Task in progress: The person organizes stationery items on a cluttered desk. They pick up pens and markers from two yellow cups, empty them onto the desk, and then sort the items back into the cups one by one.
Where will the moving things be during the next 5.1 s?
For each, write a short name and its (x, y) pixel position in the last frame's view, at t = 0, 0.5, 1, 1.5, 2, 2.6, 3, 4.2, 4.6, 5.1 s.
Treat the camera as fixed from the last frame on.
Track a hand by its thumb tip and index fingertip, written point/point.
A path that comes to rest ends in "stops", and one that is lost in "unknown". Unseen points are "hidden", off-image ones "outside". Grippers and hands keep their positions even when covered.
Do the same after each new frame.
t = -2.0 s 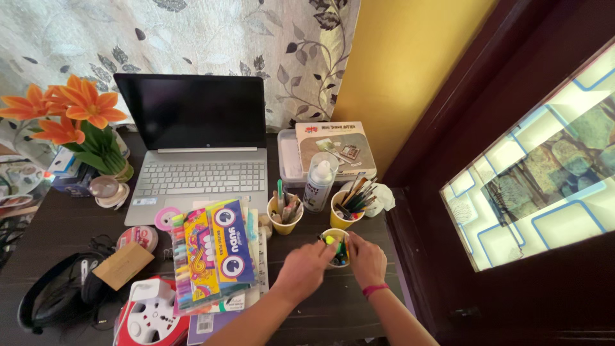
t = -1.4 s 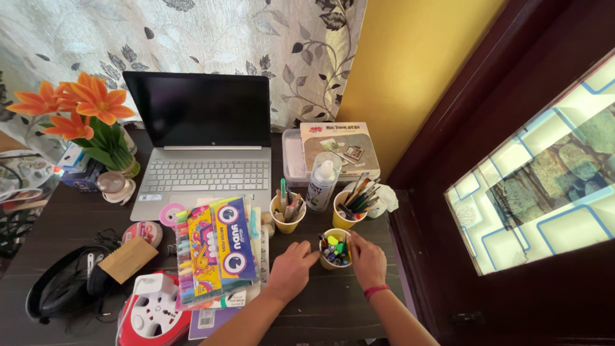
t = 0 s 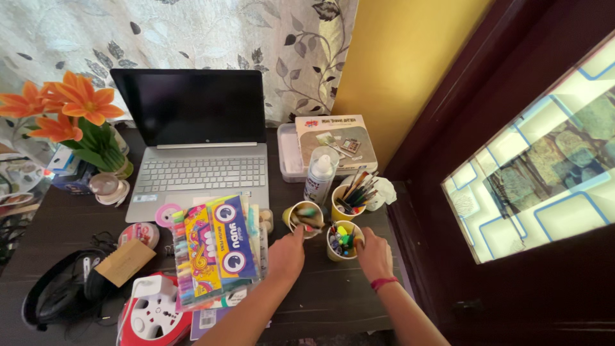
yellow paper cup: (303, 219) (303, 218) (299, 238) (301, 245) (299, 247) (301, 260) stops
yellow paper cup: (343, 242) (343, 243) (360, 239) (361, 245) stops
bunch of pencils, pens and wooden sticks: (308, 219) (310, 221) (306, 237) (308, 239) (305, 240) (303, 238) (302, 235) (300, 235) (312, 230) (311, 222)
bunch of pens and highlighters: (342, 238) (343, 239) (359, 234) (359, 236) stops
left hand: (297, 240)/(299, 229) (303, 234)/(299, 232) (301, 253)/(301, 254) (292, 248)/(283, 238) (295, 249)/(290, 233) (299, 244)/(296, 230) (295, 242)/(294, 229) (301, 253)/(291, 228) (314, 260)/(302, 222) (323, 242)/(314, 212)
right hand: (357, 239)/(361, 236) (358, 239)/(358, 234) (375, 236)/(378, 237) (331, 235)/(337, 204) (307, 256)/(312, 219) (305, 258)/(303, 231) (300, 249)/(301, 232) (293, 244)/(294, 233) (308, 228)/(308, 224) (304, 221)/(303, 215)

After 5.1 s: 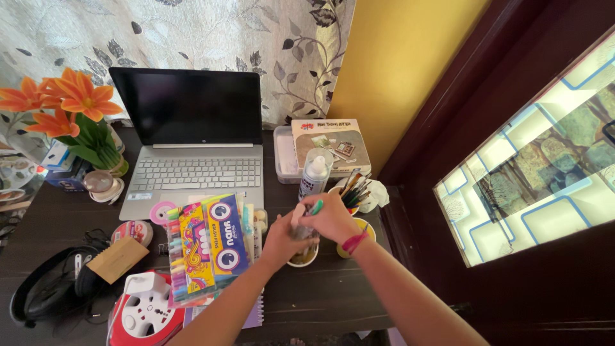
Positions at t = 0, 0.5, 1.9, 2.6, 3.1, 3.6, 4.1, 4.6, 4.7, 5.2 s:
bunch of pencils, pens and wooden sticks: (307, 222) (305, 213) (266, 217) (276, 223) (280, 220) (278, 221) (270, 231) stops
left hand: (318, 242)/(309, 213) (318, 234)/(311, 214) (283, 229)/(279, 218) (288, 247)/(276, 230) (293, 244)/(281, 231) (295, 241)/(287, 233) (292, 238)/(290, 234) (287, 236)/(281, 223) stops
right hand: (300, 221)/(299, 215) (297, 217)/(297, 206) (290, 254)/(290, 249) (290, 252)/(293, 252) (324, 250)/(316, 239) (347, 238)/(342, 222) (313, 240)/(306, 228) (290, 229)/(285, 211) (291, 229)/(288, 211) (292, 233)/(281, 217)

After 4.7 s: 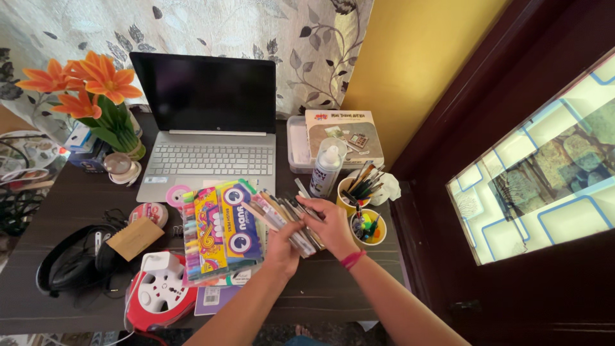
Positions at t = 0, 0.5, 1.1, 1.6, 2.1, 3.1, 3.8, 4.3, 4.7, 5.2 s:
bunch of pencils, pens and wooden sticks: (283, 221) (285, 221) (287, 242) (299, 251) (301, 248) (307, 247) stops
left hand: (299, 224)/(294, 210) (298, 222)/(292, 209) (302, 249)/(299, 243) (309, 259)/(309, 259) (308, 257)/(299, 252) (300, 254)/(295, 253) (303, 250)/(294, 253) (298, 253)/(289, 245) (300, 259)/(289, 247) (303, 258)/(277, 244)
right hand: (303, 215)/(300, 198) (304, 218)/(294, 202) (308, 254)/(300, 239) (312, 264)/(302, 252) (311, 253)/(310, 247) (320, 271)/(315, 248) (326, 270)/(318, 256) (327, 259)/(322, 252) (316, 274)/(312, 259) (321, 267)/(314, 259)

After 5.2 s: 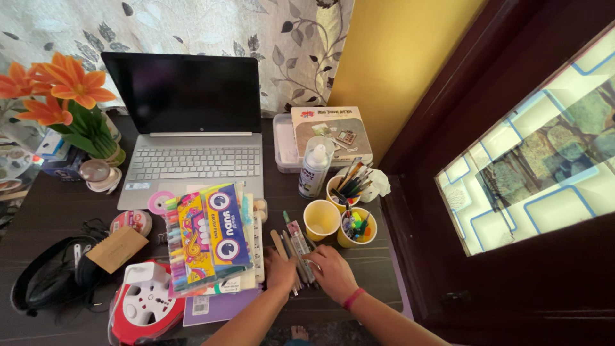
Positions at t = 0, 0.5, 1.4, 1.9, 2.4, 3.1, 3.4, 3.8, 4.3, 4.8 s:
yellow paper cup: (357, 228) (357, 228) (355, 229) (352, 227) (350, 234) (319, 232) (321, 232) (329, 233) (330, 255) (329, 262)
bunch of pencils, pens and wooden sticks: (296, 254) (298, 254) (285, 241) stops
bunch of pens and highlighters: (357, 223) (357, 223) (353, 225) (351, 221) (359, 224) (327, 222) (334, 218) (342, 213) (345, 226) (349, 226)
left hand: (295, 257)/(268, 245) (282, 255)/(267, 243) (333, 235)/(333, 211) (335, 253)/(334, 215) (349, 270)/(336, 205) (321, 258)/(307, 211) (326, 258)/(311, 212) (332, 260)/(314, 213) (336, 279)/(331, 230) (335, 282)/(336, 237)
right hand: (312, 267)/(305, 259) (314, 256)/(311, 254) (356, 226)/(391, 189) (346, 240)/(364, 207) (354, 251)/(357, 203) (311, 242)/(323, 187) (321, 228)/(324, 206) (329, 215)/(331, 206) (340, 218)/(342, 206) (346, 209)/(350, 203)

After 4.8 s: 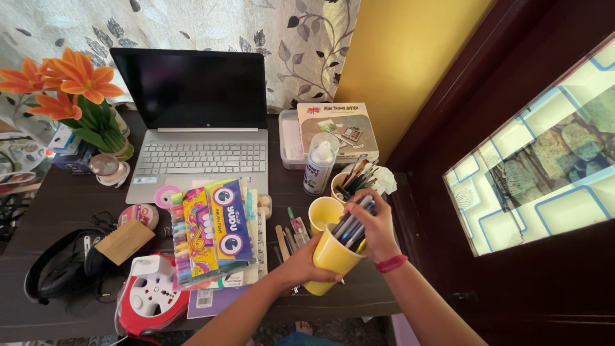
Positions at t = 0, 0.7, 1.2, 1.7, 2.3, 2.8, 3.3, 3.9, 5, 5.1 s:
yellow paper cup: (332, 259) (314, 259) (311, 251) (313, 255) (316, 252) (316, 246) (312, 240) (306, 228) stops
bunch of pens and highlighters: (353, 224) (369, 217) (365, 245) (354, 234) (351, 222) (351, 218) (356, 223) (357, 226) (363, 217) (363, 217)
handful of small colourful stationery pieces: hidden (317, 251) (311, 243) (311, 246) (312, 244) (313, 239) (309, 235) (302, 225) (297, 234) (297, 235)
left hand: (338, 280)/(340, 235) (318, 286)/(315, 236) (318, 276)/(311, 231) (321, 281)/(310, 235) (323, 279)/(311, 234) (325, 273)/(311, 229) (322, 266)/(302, 221) (319, 254)/(301, 216) (311, 256)/(290, 213) (312, 257)/(295, 218)
right hand: (349, 207)/(354, 201) (399, 188)/(398, 189) (372, 217)/(374, 217) (353, 205)/(365, 205) (359, 195)/(373, 195) (366, 191)/(372, 192) (381, 216)/(387, 209) (331, 255)/(330, 250) (350, 221)/(346, 224) (340, 225)/(338, 223)

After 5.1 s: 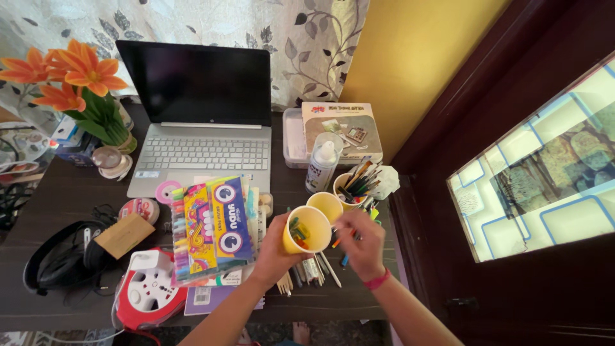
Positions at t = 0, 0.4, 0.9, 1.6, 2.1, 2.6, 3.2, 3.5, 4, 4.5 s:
yellow paper cup: (307, 231) (307, 229) (322, 230) (313, 226) (310, 225) (305, 228) (306, 228) (296, 219) (292, 208) (303, 208)
handful of small colourful stationery pieces: (299, 234) hidden hidden hidden hidden (323, 244) (328, 242) (330, 230) (343, 220) (372, 243)
left hand: (312, 256)/(297, 216) (304, 243)/(304, 210) (316, 249)/(318, 206) (281, 195)/(297, 203) (284, 193)/(289, 203) (279, 196)/(291, 212) (280, 198)/(289, 210) (265, 195)/(275, 199) (259, 186)/(270, 192) (263, 188)/(280, 191)
right hand: (342, 225)/(340, 223) (306, 245)/(299, 239) (306, 246)/(296, 226) (314, 206)/(295, 207) (316, 209)/(298, 209) (316, 228)/(304, 223) (331, 215)/(317, 212) (340, 213)/(325, 212) (350, 202)/(336, 203) (381, 224)/(369, 225)

